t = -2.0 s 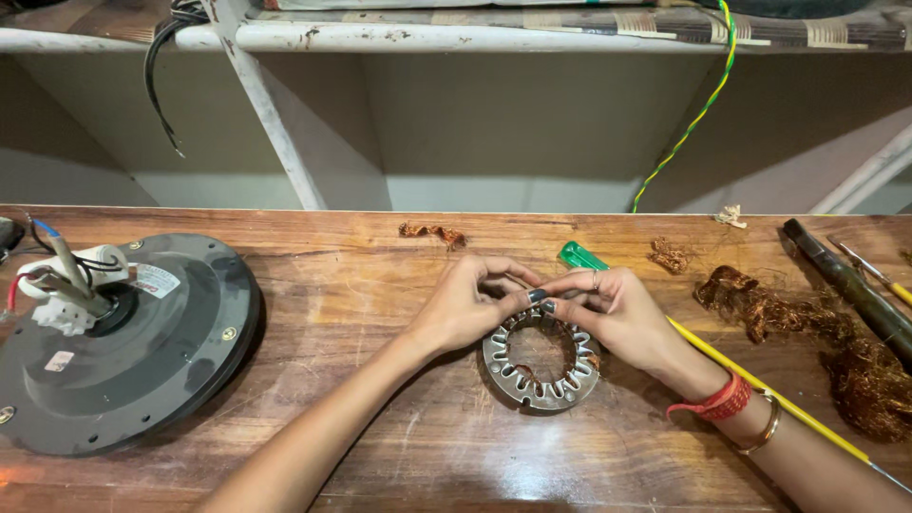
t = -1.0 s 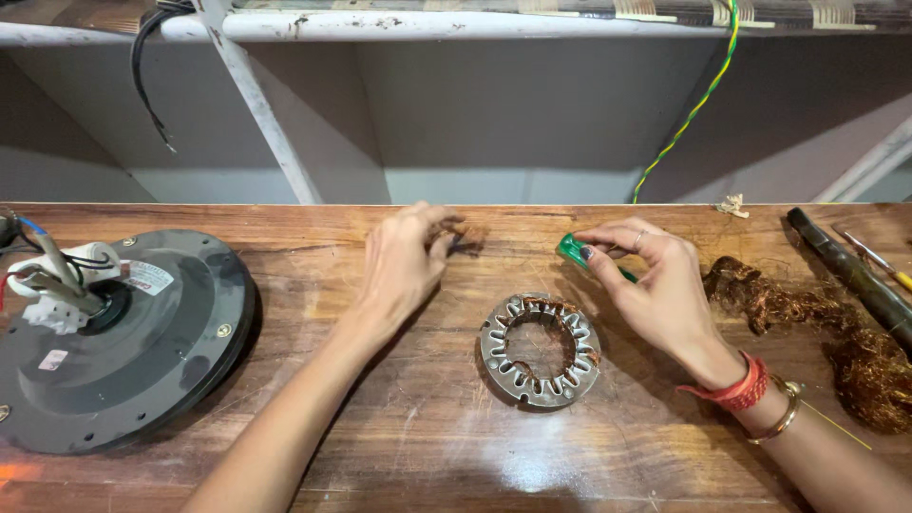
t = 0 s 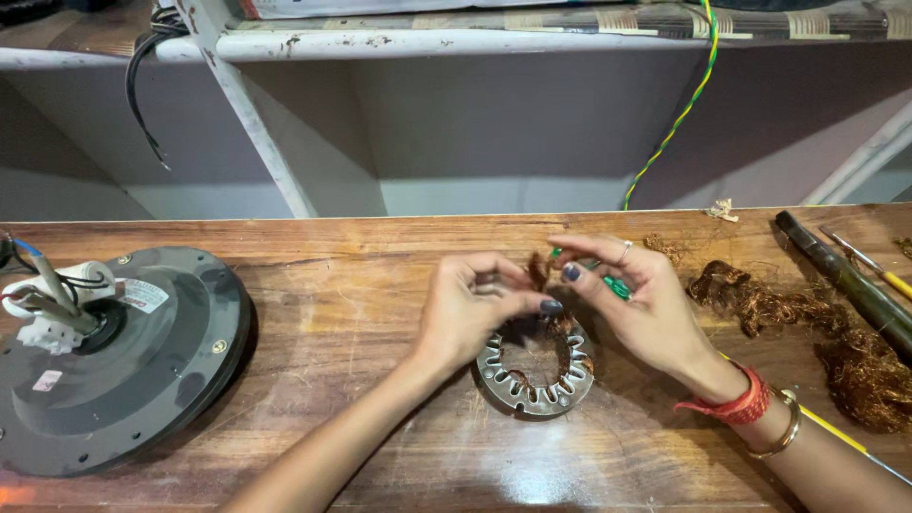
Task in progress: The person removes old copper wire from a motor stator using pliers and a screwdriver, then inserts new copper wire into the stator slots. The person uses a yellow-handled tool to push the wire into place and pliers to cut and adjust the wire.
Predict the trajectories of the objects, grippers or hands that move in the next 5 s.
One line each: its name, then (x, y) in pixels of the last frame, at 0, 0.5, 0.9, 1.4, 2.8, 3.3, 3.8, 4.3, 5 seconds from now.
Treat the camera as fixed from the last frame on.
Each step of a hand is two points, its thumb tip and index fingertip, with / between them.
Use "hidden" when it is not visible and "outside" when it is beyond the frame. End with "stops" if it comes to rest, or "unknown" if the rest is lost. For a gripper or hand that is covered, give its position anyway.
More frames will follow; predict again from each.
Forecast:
left hand: (537, 297)/(535, 290) (537, 281)/(543, 266) (534, 285)/(538, 269) (533, 289)/(536, 262) (513, 284)/(527, 262) (509, 288)/(534, 276) (526, 303)/(525, 278) (505, 305)/(523, 279) (508, 308)/(521, 268)
right hand: (571, 281)/(556, 250) (579, 272)/(562, 258) (560, 295)/(552, 254) (569, 288)/(561, 265) (568, 281)/(559, 273) (570, 280)/(563, 269) (568, 297)/(550, 263) (563, 307)/(555, 285) (565, 290)/(569, 274)

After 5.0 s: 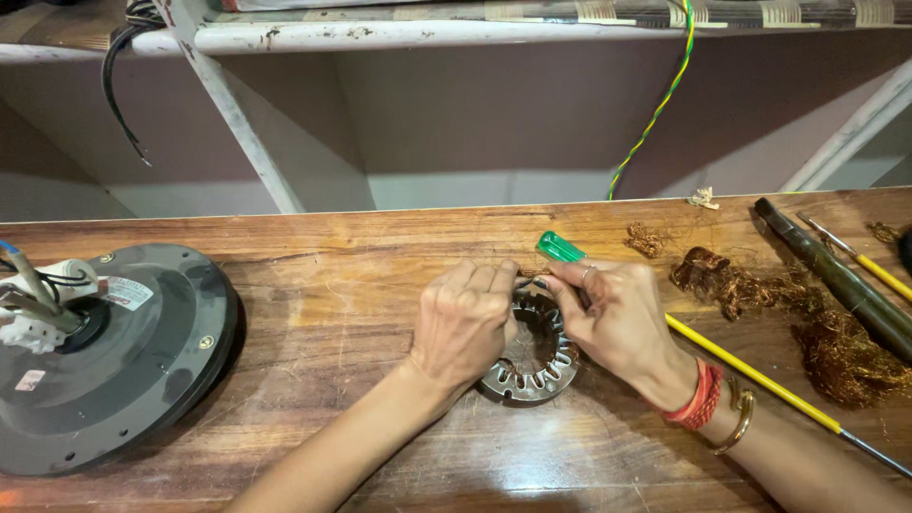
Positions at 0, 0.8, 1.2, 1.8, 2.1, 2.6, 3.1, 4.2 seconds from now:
dark metal pliers: (834, 274) (828, 269) (870, 247) (723, 145) (691, 191) (823, 164) (611, 267) (579, 225)
long yellow screwdriver with green handle: (707, 346) (707, 346) (707, 346) (707, 346) (707, 346) (722, 321) stops
twisted copper wire bundle: (527, 274) (519, 252) (512, 257) (496, 272) (496, 274) (504, 282) (506, 280) (497, 284)
left hand: (495, 302)/(507, 262) (496, 268)/(490, 254) (488, 267)/(489, 253) (472, 270)/(473, 253) (475, 270)/(475, 253) (482, 285)/(483, 265) (491, 288)/(494, 245) (497, 285)/(505, 258)
right hand: (551, 283)/(554, 267) (821, 268)/(828, 257) (848, 273)/(855, 240) (677, 215)/(658, 192) (647, 242)/(632, 228) (782, 195)/(752, 165) (621, 280)/(605, 248) (617, 217)/(741, 127)

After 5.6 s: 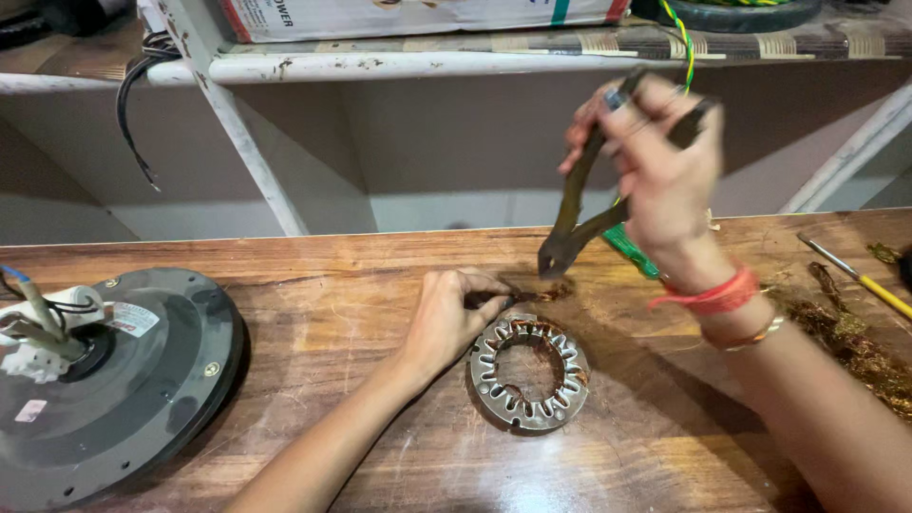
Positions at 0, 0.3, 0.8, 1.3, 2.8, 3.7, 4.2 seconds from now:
dark metal pliers: (606, 192) (592, 206) (591, 215) (602, 208) (569, 232) (619, 251) (609, 310)
twisted copper wire bundle: (530, 295) (527, 292) (525, 294) (527, 295) (520, 293) (511, 285) (506, 280)
right hand: (611, 104)/(597, 113) (580, 124)/(571, 135) (590, 131)/(577, 139) (614, 119)/(601, 123) (577, 140)/(567, 140) (593, 150)/(589, 168) (526, 248)/(542, 255)

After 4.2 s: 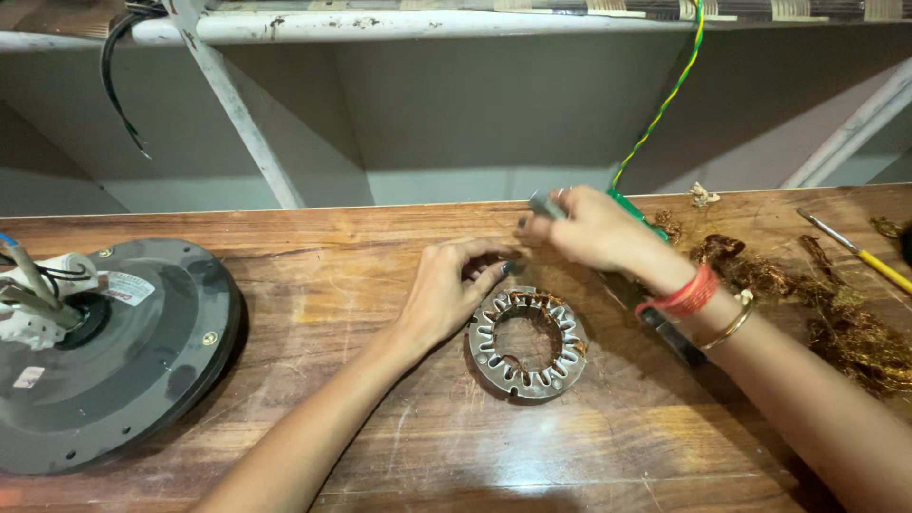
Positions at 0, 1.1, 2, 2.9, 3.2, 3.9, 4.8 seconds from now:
dark metal pliers: (621, 282) (588, 290) stops
twisted copper wire bundle: (510, 258) (520, 235) (534, 260) (538, 250) (539, 247) (540, 251) (554, 253)
left hand: (501, 271)/(508, 250) (500, 261)/(500, 227) (535, 277)/(536, 260) (529, 266)/(532, 241) (516, 265)/(523, 226) (535, 272)/(535, 229) (531, 267)/(537, 263)
right hand: (531, 225)/(547, 233) (566, 249)/(546, 227) (556, 262)/(541, 247) (565, 249)/(555, 239) (554, 266)/(545, 246) (562, 253)/(555, 241) (577, 244)/(570, 247)

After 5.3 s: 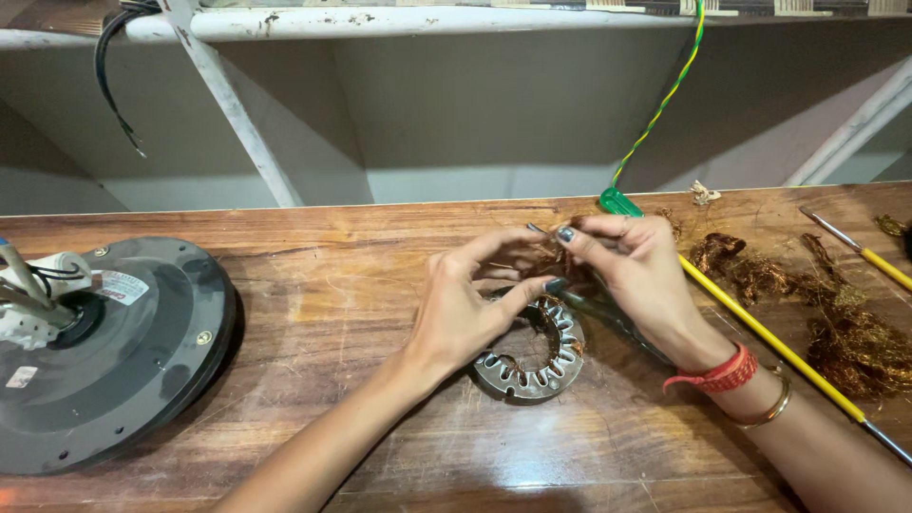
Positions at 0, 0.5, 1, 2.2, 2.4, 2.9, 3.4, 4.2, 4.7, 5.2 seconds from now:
twisted copper wire bundle: (550, 252) (530, 262) (468, 225) (383, 281) stops
thin copper wire strand: hidden hidden (662, 179) (529, 261) (527, 258) (542, 241) (534, 249) (532, 254) (535, 251) (518, 241)
left hand: (541, 281)/(539, 240) (503, 244)/(507, 247) (436, 229)/(434, 233) (508, 264)/(520, 275) (503, 249)/(508, 266) (511, 240)/(535, 236) (489, 251)/(503, 255) (494, 254)/(496, 256) (508, 241)/(532, 234) (493, 237)/(500, 262)
right hand: (570, 237)/(560, 239) (556, 245)/(547, 232) (654, 176)/(644, 175) (573, 272)/(552, 260) (572, 275)/(554, 262) (562, 259)/(551, 243) (575, 255)/(558, 243) (558, 260)/(535, 261) (555, 268)/(537, 272) (574, 253)/(556, 233)

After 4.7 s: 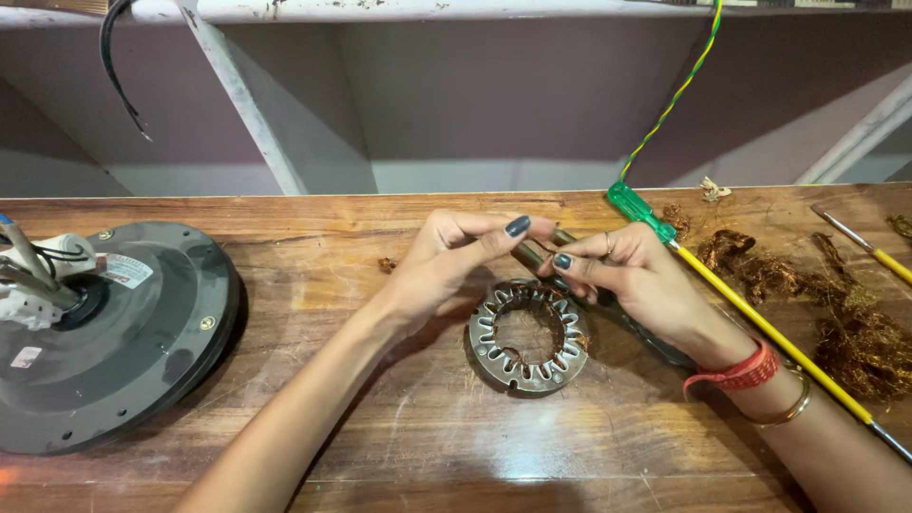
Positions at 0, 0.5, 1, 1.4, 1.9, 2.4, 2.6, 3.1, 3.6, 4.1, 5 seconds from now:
thin copper wire strand: (543, 247) (526, 235) (577, 215) (572, 252) (540, 270) (524, 274) (519, 278) (528, 280) (529, 281) (532, 288) (535, 292)
left hand: (516, 235)/(541, 229) (500, 232)/(508, 257) (529, 335)/(541, 222) (506, 400)/(543, 260) (510, 306)/(509, 257) (508, 279)/(522, 260) (508, 288)/(522, 264) (508, 286)/(519, 265) (512, 284)/(522, 268) stops
right hand: (563, 264)/(545, 268) (583, 248)/(565, 228) (601, 218)/(590, 215) (602, 231)/(597, 227) (564, 260)/(562, 248) (540, 277)/(543, 267) (531, 285)/(531, 273) (561, 282)/(533, 253) (552, 281)/(536, 266) (552, 291)/(535, 272) (556, 291)/(536, 275)

